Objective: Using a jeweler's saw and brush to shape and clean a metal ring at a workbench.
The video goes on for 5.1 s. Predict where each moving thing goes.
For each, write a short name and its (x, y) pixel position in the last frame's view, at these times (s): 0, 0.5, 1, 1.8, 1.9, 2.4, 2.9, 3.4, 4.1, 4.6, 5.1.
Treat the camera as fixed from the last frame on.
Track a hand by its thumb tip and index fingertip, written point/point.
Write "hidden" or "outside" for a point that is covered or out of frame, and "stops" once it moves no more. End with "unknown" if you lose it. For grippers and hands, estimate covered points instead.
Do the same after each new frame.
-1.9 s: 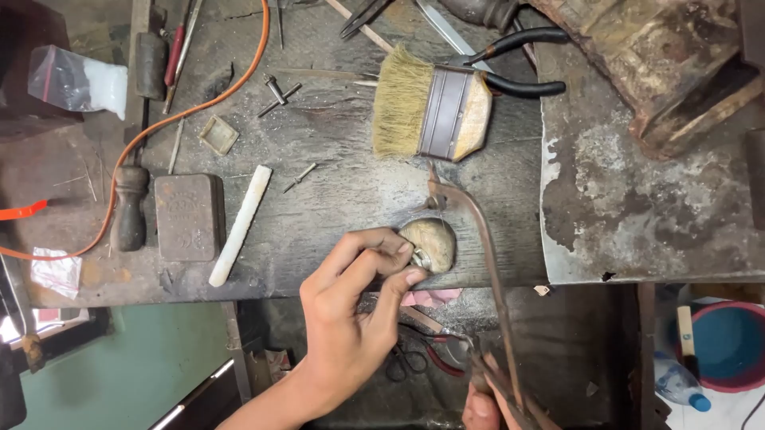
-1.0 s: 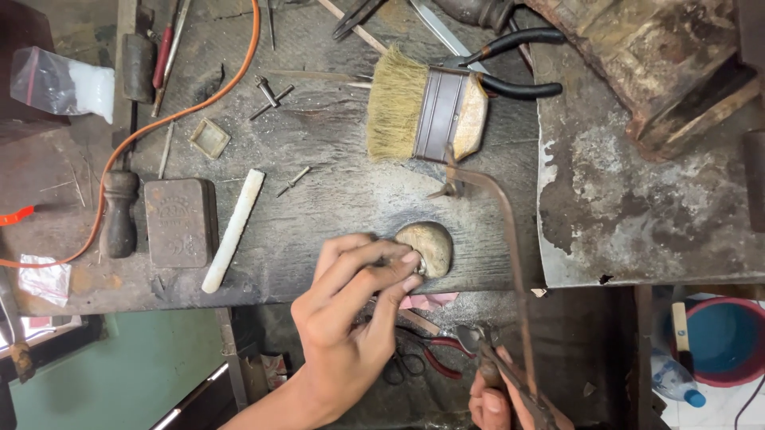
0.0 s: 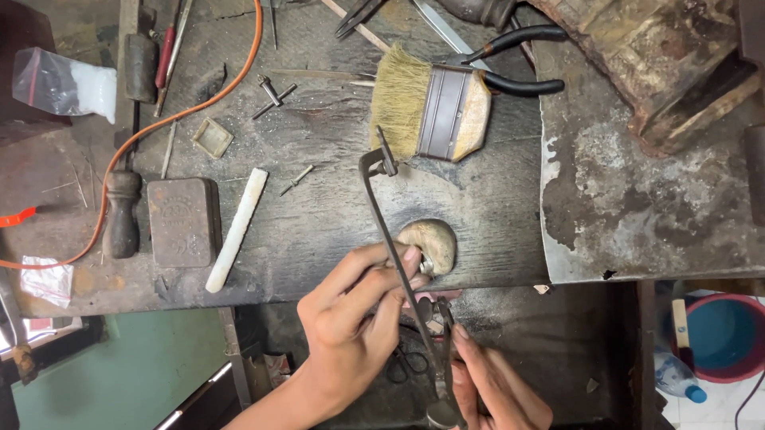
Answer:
jeweler's saw: (410, 293) (404, 291) (394, 333) (374, 322) (376, 320) (386, 348) (369, 308) (385, 345) (521, 300) (550, 315) (448, 327)
silver ring: (426, 264) (425, 266) (425, 266) (424, 265) (424, 265) (424, 264) (425, 263) (425, 263) (396, 277) (342, 253) (342, 253)
white wax stick: (237, 231) (237, 231) (237, 231) (237, 231) (237, 231) (237, 231) (237, 231) (237, 231) (237, 231) (236, 221) (341, 361)
left hand: (403, 271)/(415, 272) (414, 278)/(415, 259) (407, 286)/(414, 254) (394, 285)/(413, 258) (396, 283)/(413, 258) (397, 278)/(413, 262) (403, 279)/(416, 258) (406, 277)/(413, 260) (387, 294)/(379, 278) (239, 231)/(226, 203) (333, 373)/(353, 344)
right hand: (461, 367)/(453, 331) (458, 361)/(448, 329) (462, 393)/(459, 356) (470, 377)/(453, 352) (465, 380)/(451, 357) (467, 405)/(465, 378) (471, 367)/(445, 341) (461, 409)/(453, 381) (512, 377)/(507, 355) (466, 417)/(489, 356) (426, 406)/(430, 366)

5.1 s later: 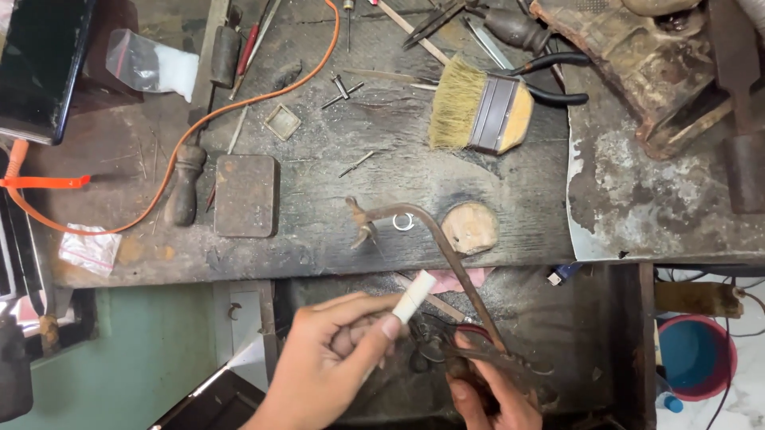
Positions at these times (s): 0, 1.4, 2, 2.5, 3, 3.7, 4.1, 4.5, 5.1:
jeweler's saw: (478, 305) (542, 248) (553, 245) (535, 239) (531, 238) (481, 246) (469, 259) (491, 254) (512, 265)
silver ring: (403, 221) (468, 231) (455, 226) stops
white wax stick: (394, 322) (293, 210) stops
left hand: (399, 322)/(413, 300) (462, 240)/(457, 239) (444, 236)/(443, 237) (448, 228)/(444, 232) (446, 224)/(441, 239) stops
right hand: (459, 377)/(462, 340) (512, 337)/(513, 313) (511, 338)/(516, 314) (499, 332)/(502, 306) (491, 327)/(496, 301) (483, 315)/(491, 298) (481, 328)/(489, 309) (489, 329)/(495, 311) (498, 339)/(504, 321)

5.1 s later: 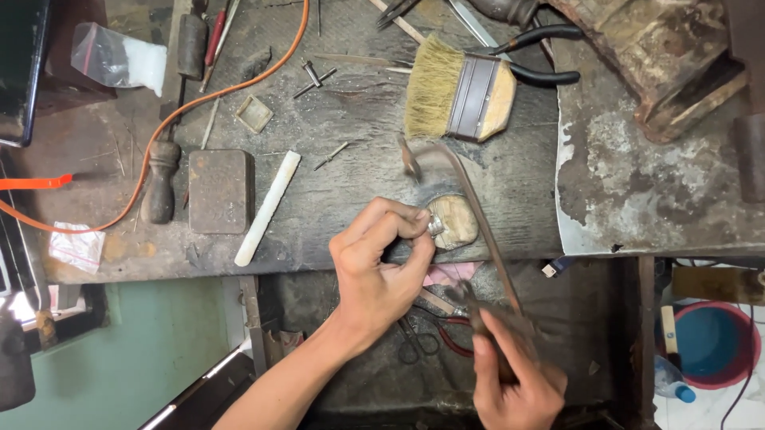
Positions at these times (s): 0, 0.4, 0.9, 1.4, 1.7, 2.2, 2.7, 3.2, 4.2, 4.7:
jeweler's saw: (497, 260) (389, 269) (386, 256) (385, 257) (384, 256) (432, 268) (469, 257) (511, 274) (518, 254) (524, 272)
right hand: (481, 338)/(488, 320) (474, 319)/(474, 307) (465, 318)/(467, 298) (465, 318)/(467, 298) (462, 316)/(465, 297) (475, 333)/(476, 313) (473, 333)/(479, 311) (482, 345)/(485, 324) (482, 347)/(482, 317) (482, 356)/(484, 325)

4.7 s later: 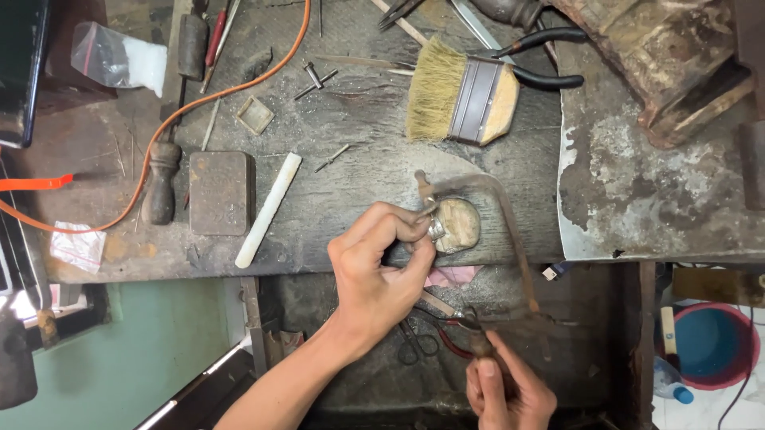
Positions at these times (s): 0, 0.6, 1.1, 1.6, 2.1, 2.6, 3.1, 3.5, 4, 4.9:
jeweler's saw: (526, 275) (530, 268) (518, 238) (525, 268) (518, 252) (520, 249) (522, 268) (518, 254) (517, 267) (520, 265)
right hand: (483, 359)/(485, 327) (488, 356)/(489, 325) (487, 342)/(486, 309) (489, 357)/(487, 326) (484, 352)/(483, 319) (486, 355)/(487, 319) (486, 361)/(486, 326) (487, 357)/(488, 322) (484, 360)/(482, 323) (490, 362)/(490, 326)

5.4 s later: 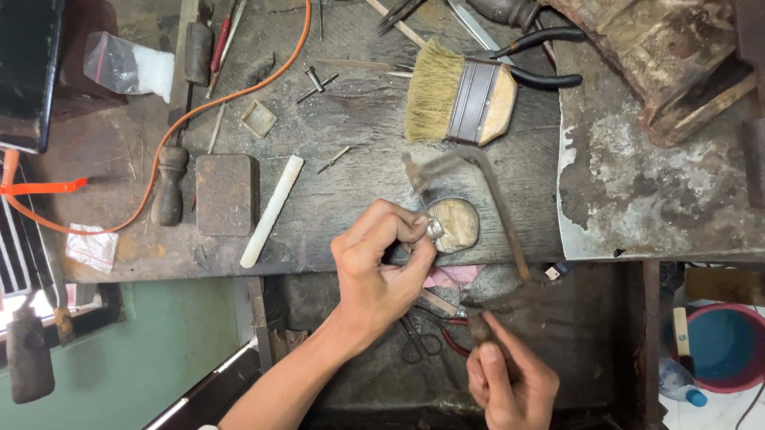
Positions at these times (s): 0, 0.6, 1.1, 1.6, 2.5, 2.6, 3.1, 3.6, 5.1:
jeweler's saw: (516, 245) (512, 246) (517, 249) (517, 268) (518, 266) (515, 247) (517, 264) stops

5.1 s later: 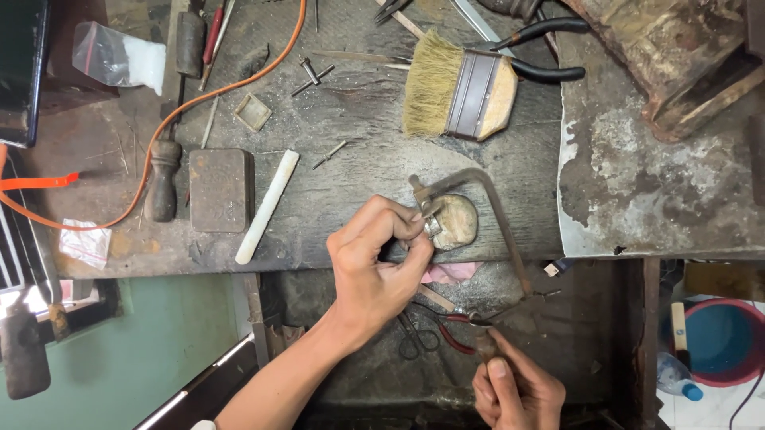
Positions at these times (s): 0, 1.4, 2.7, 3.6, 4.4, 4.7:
jeweler's saw: (516, 260) (503, 249) (507, 264) (519, 262) (523, 247) (523, 242)
right hand: (493, 360)/(489, 322) (485, 353)/(480, 318) (491, 344)/(502, 323) stops

